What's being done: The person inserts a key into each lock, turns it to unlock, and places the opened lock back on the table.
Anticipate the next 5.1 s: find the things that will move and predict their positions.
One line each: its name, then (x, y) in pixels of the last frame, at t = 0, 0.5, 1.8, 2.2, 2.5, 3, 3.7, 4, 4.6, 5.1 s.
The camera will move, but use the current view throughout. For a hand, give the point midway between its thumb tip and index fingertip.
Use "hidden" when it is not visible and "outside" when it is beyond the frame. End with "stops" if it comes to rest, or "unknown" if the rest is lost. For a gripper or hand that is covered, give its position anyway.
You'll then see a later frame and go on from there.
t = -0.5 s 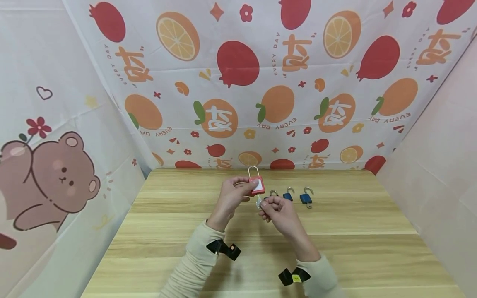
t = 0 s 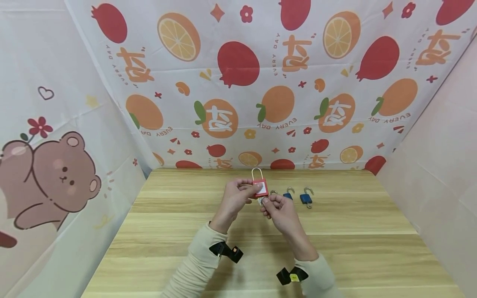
red padlock with white label: (260, 188) (262, 186) (260, 189) (263, 192) (264, 193) (264, 194) (263, 196) (262, 198) (260, 201) (259, 202)
silver key with ring: (262, 201) (265, 200) (263, 206) (264, 209) (264, 209) (264, 210) (265, 213) (265, 216) (262, 219) (262, 219)
left hand: (246, 184) (247, 184) (246, 185) (248, 187) (249, 188) (250, 188) (246, 178) stops
right hand: (251, 202) (252, 200) (263, 196) (258, 190) (257, 189) (256, 190) (255, 192) (254, 195) (251, 196) (250, 198)

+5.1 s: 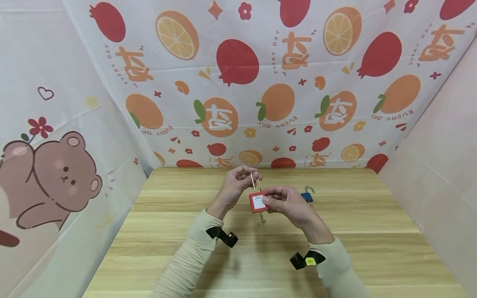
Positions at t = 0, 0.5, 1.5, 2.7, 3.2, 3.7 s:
red padlock with white label: (259, 201) (256, 202) (244, 202) (246, 207) stops
silver key with ring: (262, 219) (262, 219) (246, 215) stops
left hand: (245, 174) (243, 174) (235, 182) (239, 191) stops
right hand: (249, 197) (247, 198) (235, 200) (238, 206) stops

